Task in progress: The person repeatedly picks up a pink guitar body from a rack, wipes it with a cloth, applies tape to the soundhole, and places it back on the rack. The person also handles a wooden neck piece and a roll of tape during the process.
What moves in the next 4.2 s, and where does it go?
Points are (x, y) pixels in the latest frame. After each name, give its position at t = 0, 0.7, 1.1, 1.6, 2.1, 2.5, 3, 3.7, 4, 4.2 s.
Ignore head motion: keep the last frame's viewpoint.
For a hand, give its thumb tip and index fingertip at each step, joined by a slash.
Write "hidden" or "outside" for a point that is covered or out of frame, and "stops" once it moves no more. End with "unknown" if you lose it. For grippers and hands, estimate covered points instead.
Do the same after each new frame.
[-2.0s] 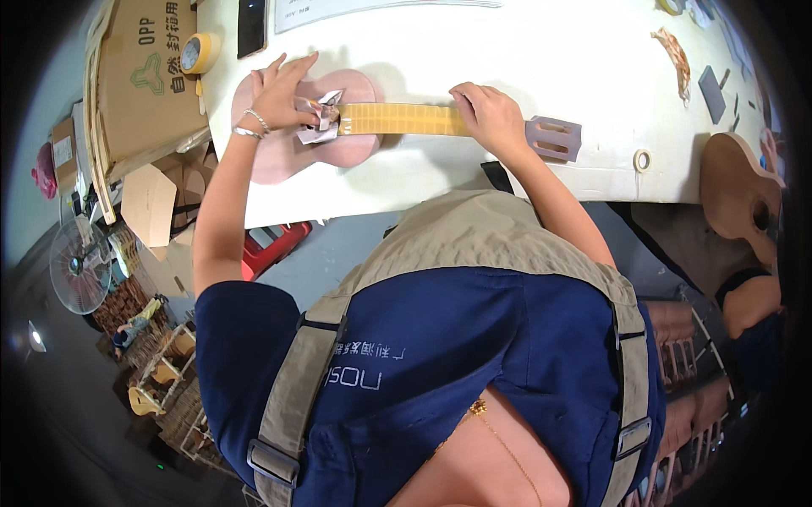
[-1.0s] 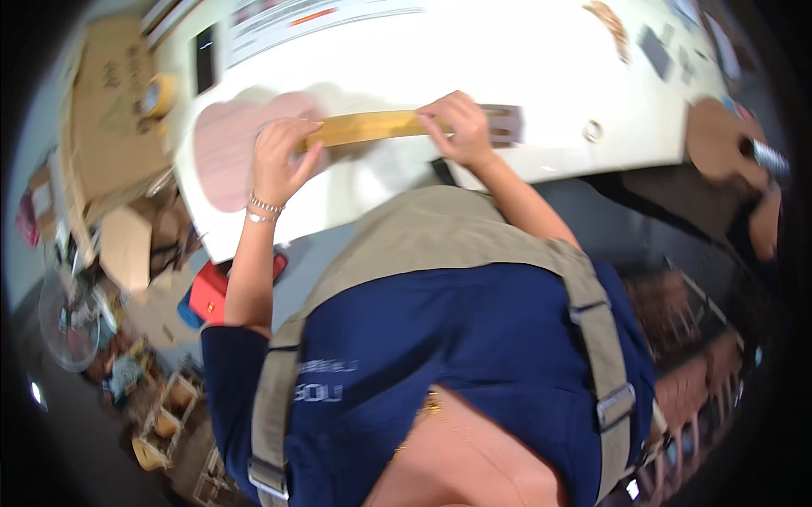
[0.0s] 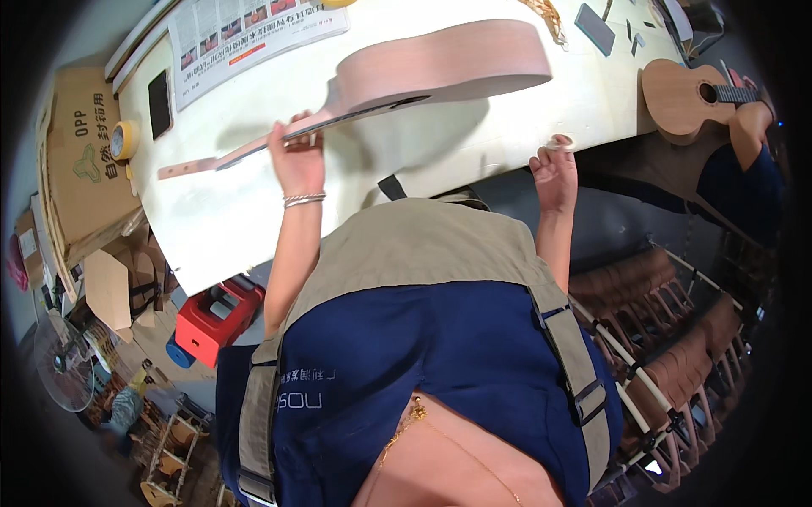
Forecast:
pink wooden ukulele: (368, 86) (385, 84) (385, 84) (385, 84) (385, 88) (397, 91) (400, 93) (389, 94) (385, 96) (381, 94)
thin white masking tape roll: (560, 142) (468, 115) (460, 128) (594, 100) (591, 101) (587, 102) (580, 102) (570, 99) (563, 101) (550, 101)
left hand: (274, 124)/(286, 123) (377, 138)/(384, 134) (370, 154)/(371, 152) (258, 160)/(263, 161) (259, 160)/(263, 161) (258, 166)/(252, 158) (271, 174)/(274, 152) (350, 143)/(369, 122) (351, 135)/(367, 122) (365, 123)/(383, 118)
right hand: (556, 152)/(552, 136) (413, 127)/(429, 91) (413, 149)/(440, 92) (571, 94)/(605, 83) (569, 95)/(606, 85) (563, 98)/(600, 87) (549, 94)/(591, 87) (540, 90)/(585, 83) (533, 91)/(575, 85) (522, 94)/(561, 88)

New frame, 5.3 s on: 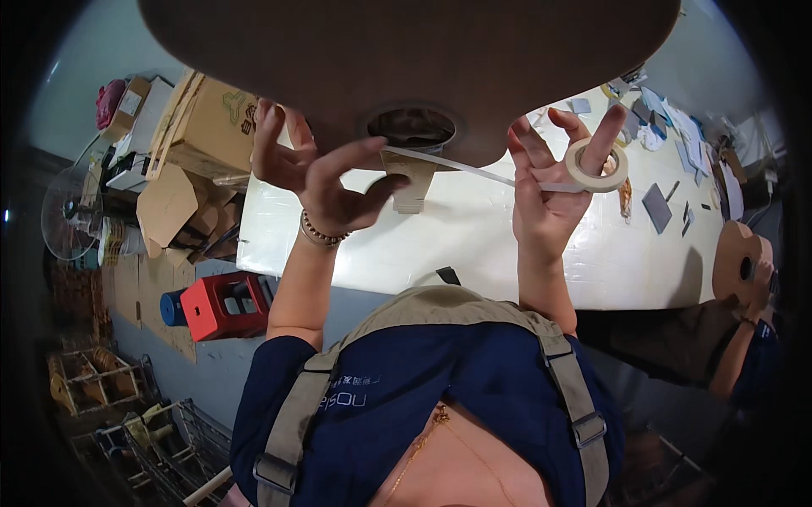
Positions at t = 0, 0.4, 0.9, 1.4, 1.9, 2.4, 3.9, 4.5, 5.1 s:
pink wooden ukulele: (410, 95) (401, 119) (403, 130) (417, 129) (417, 126) (414, 127) (422, 210) (422, 212) (411, 212)
thin white masking tape roll: (596, 165) (589, 173) (602, 181) (620, 166) (616, 166) (614, 154) (484, 217) (484, 223) (582, 240)
left hand: (405, 166)/(375, 141) (393, 189)/(385, 185) (383, 184)/(382, 188) (391, 185)/(410, 177) (397, 185)/(401, 185) (399, 191)/(404, 181) (402, 236)/(398, 225) (395, 233)/(399, 225) (386, 233)/(392, 225)
right hand: (517, 168)/(620, 114) (508, 176)/(615, 118) (526, 176)/(635, 126) (534, 158)/(657, 107) (528, 158)/(656, 103) (519, 149)/(639, 89) (451, 221)/(488, 188) (465, 223)/(477, 198) (572, 234)/(588, 225)

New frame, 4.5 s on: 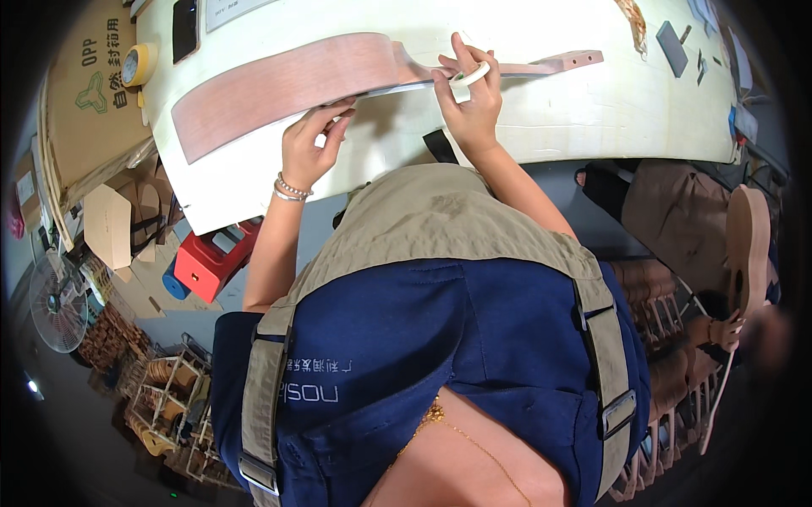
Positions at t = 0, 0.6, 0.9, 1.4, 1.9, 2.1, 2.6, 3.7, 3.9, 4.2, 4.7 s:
pink wooden ukulele: (370, 66) (368, 67) (363, 70) (372, 71) (373, 71) (375, 69) (364, 62) (305, 97) (326, 101) (314, 105) (314, 103)
thin white masking tape roll: (471, 75) (599, 80) (599, 80) (598, 81) (595, 81) (595, 81) (590, 71) (598, 108) stops
left hand: (343, 119)/(345, 106) (332, 121)/(336, 109) (357, 122)/(364, 94) (383, 124)/(398, 86) (438, 117)/(470, 75) (495, 107)/(526, 73) (528, 74)/(517, 68) (435, 87)/(426, 66) (485, 99)/(480, 72) (417, 100)/(415, 72) (274, 127)/(267, 92)
right hand: (438, 75)/(449, 39) (584, 70)/(600, 58) (575, 71)/(595, 57) (574, 72)/(594, 58) (569, 74)/(591, 57) (569, 72)/(593, 57) (563, 61)/(584, 47) (476, 106)/(484, 55) (482, 97)/(486, 59) (495, 96)/(491, 58) (498, 97)/(492, 59)

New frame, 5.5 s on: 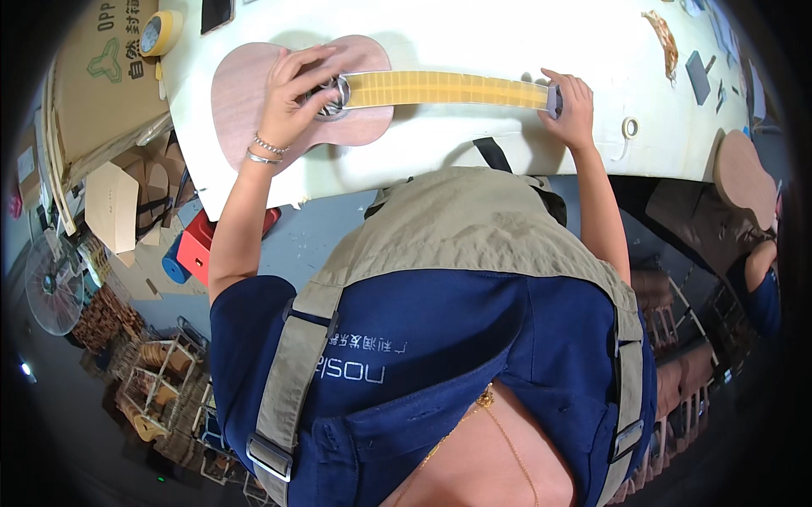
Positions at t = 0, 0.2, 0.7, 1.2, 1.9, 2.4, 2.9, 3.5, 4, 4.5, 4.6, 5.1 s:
pink wooden ukulele: (368, 90) (370, 89) (368, 85) (379, 94) (521, 149) (590, 412) (570, 439) (559, 441) (561, 443) hidden hidden hidden
crumpled newspaper wad: (330, 98) (332, 93) (332, 93) (332, 93) (486, 143) hidden hidden hidden hidden hidden hidden hidden
left hand: (346, 104)/(347, 71) (354, 109)/(356, 72) (425, 100)/(429, 71) (499, 81)/(502, 71) (306, 60)/(335, 49) (578, 298)/(619, 271) (541, 251)/(576, 227) (550, 254)/(585, 241) (526, 213)/(556, 188) (446, 193)/(462, 184) (436, 177)/(450, 167) (403, 171)/(410, 159)
right hand: (545, 108)/(544, 73) (549, 107)/(545, 72) (539, 105)/(540, 71) (529, 114)/(545, 85) (644, 274)/(629, 227) (584, 458)/(572, 465) (569, 479)/(560, 494) (549, 487)/(543, 492) (558, 472)/(550, 490) (462, 295)/(462, 293) (415, 280)/(412, 279) (352, 318)/(349, 313)

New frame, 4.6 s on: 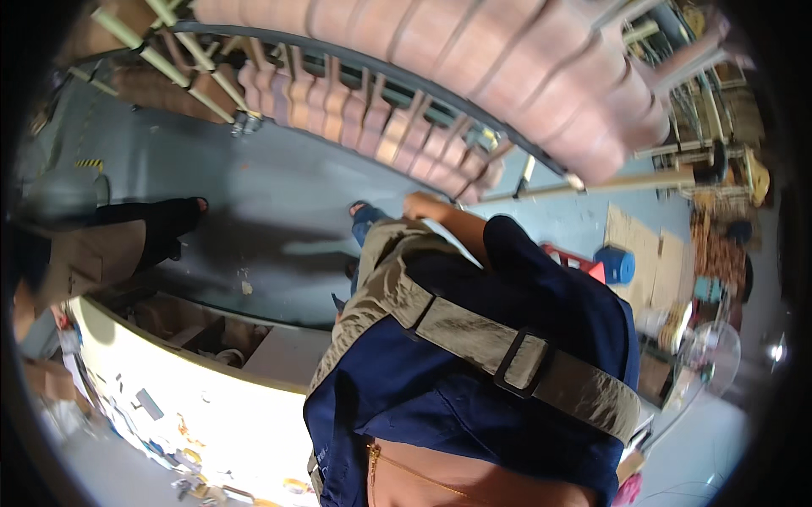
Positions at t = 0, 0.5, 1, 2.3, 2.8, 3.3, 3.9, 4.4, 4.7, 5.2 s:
pink wooden ukulele: hidden hidden (485, 182) (340, 471) (394, 490) (394, 490) (394, 490) (394, 490) (394, 490) (387, 460)
newspaper sheet: (338, 502) (338, 502) (338, 502) (338, 502) (338, 502) (339, 500) (327, 506) outside (332, 483) (417, 467)
left hand: (348, 307)/(335, 303) (373, 327)/(366, 326) (428, 322)/(417, 321) (409, 470)/(402, 461) (314, 475)/(321, 480) (318, 473)/(321, 474) (348, 496)/(345, 493) (365, 480)/(365, 482) (342, 468)/(346, 476) (417, 462)/(424, 470)
right hand: (402, 217)/(407, 212) (498, 165)/(499, 167) (500, 169)/(507, 160) (216, 349)/(232, 374) (296, 462)/(301, 454) (282, 479)/(280, 475) (301, 469)/(299, 479) (323, 496)/(325, 498) (338, 468)/(354, 464) (327, 452)/(327, 452)

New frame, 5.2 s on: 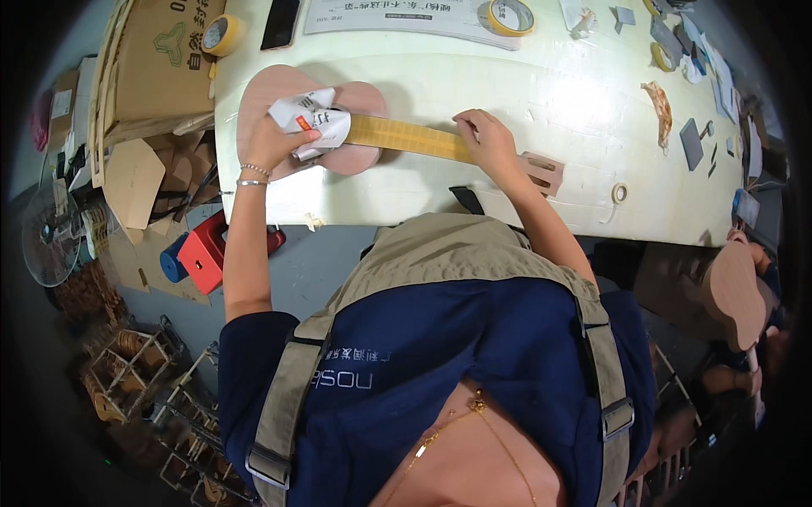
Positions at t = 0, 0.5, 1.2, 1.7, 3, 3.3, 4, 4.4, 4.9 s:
pink wooden ukulele: (364, 131) (361, 133) (360, 133) (369, 131) (507, 117) (511, 127) stops
thin white masking tape roll: (619, 193) (619, 193) (619, 193) (619, 193) (604, 239) (596, 224) (592, 227) (653, 231) (645, 219)
newspaper sheet: (311, 124) (326, 109) (330, 119) (334, 124) hidden hidden hidden hidden hidden
left hand: (316, 134)/(298, 105) (329, 124)/(322, 94) (332, 133)/(341, 88) (324, 124)/(321, 108) (436, 126)/(453, 140) (494, 163)/(497, 173) (510, 204)/(504, 189) (346, 137)/(346, 139) (349, 122)/(352, 128)
right hand: (462, 123)/(461, 119) (459, 126)/(458, 123) (462, 127)/(461, 124) (465, 128)/(464, 123) (582, 229)/(589, 216) (564, 212)/(587, 187) (546, 204)/(595, 192) (634, 217)/(665, 216) (629, 209)/(657, 208)

